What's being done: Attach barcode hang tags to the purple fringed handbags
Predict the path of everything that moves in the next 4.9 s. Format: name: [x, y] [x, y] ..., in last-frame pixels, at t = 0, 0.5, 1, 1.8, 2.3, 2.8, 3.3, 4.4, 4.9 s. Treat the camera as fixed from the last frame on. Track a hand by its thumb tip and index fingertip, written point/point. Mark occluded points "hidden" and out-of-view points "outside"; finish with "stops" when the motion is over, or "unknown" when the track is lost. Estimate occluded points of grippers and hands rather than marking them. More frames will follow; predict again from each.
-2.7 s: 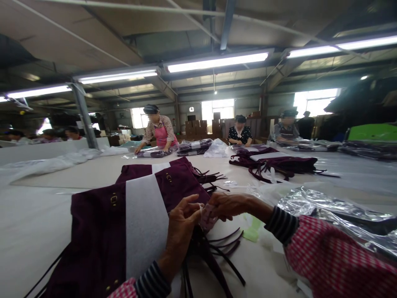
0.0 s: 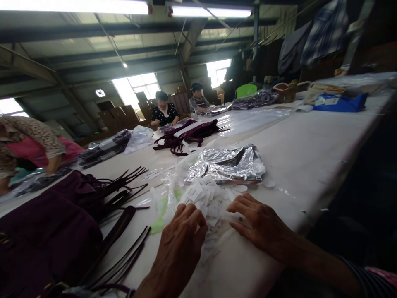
white barcode tag: hidden hidden hidden hidden hidden [202, 261] [205, 273] [147, 280] outside
left hand: [203, 223]/[204, 233] [207, 219]/[206, 230] [205, 238]/[205, 246] [183, 261]/[191, 261] [189, 238]/[189, 243] [197, 239]/[200, 249] [203, 224]/[196, 220] [174, 239]/[171, 245] outside
right hand: [234, 221]/[229, 216] [236, 217]/[231, 217] [235, 212]/[234, 216] [232, 208]/[231, 211] [234, 211]/[234, 215] [234, 212]/[233, 216] [233, 216]/[234, 220] [234, 220]/[247, 229] [234, 221]/[237, 219]

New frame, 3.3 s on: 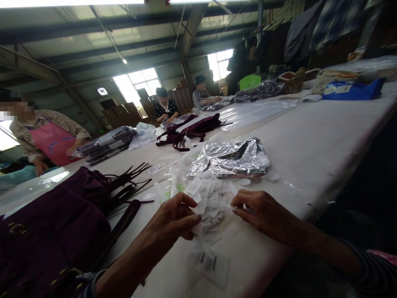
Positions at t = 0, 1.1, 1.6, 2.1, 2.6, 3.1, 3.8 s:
white barcode tag: [208, 263] [152, 269] outside outside outside outside outside
left hand: [204, 217]/[197, 213] [177, 231]/[174, 236] [88, 286]/outside unknown
right hand: [235, 209]/[236, 213] [236, 213]/[250, 221] [236, 213]/[239, 212] outside [92, 265]/[95, 272] [121, 243]/[121, 251] [91, 269]/[95, 272]

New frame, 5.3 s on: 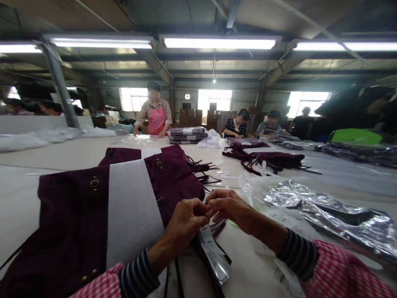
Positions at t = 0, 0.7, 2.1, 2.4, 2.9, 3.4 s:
white barcode tag: [207, 240] [208, 242] [208, 231] [203, 234] [204, 241] [207, 245]
left hand: [212, 218]/[211, 216] [205, 222]/[209, 218] [204, 208]/[203, 203] [204, 210]/[204, 215] [204, 214]/[206, 221] [203, 222]/[204, 225]
right hand: [210, 205]/[209, 203] [211, 210]/[212, 215] [215, 205]/[215, 210] [209, 207]/[208, 211] [207, 213]/[206, 217] [204, 217]/[207, 226]

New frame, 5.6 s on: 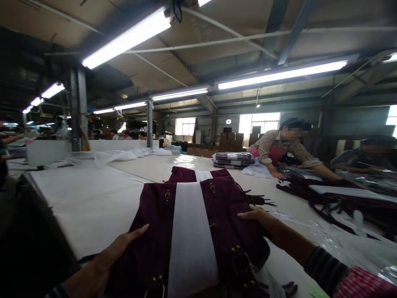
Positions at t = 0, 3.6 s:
purple fringed handbag with white paper band: [191, 236] [179, 158]
left hand: [155, 221]/[154, 231] [160, 171]/[159, 172]
right hand: [243, 216]/[242, 216] [231, 170]/[232, 169]

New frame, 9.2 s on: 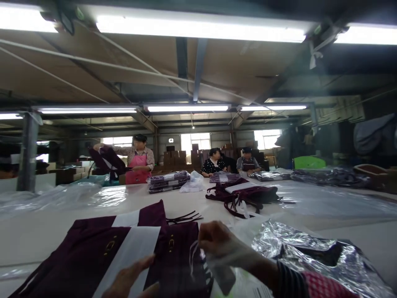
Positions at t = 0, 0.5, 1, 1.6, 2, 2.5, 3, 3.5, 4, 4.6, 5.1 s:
pink hang tag in glossy sleeve: [222, 275] hidden hidden hidden hidden outside outside outside outside hidden outside

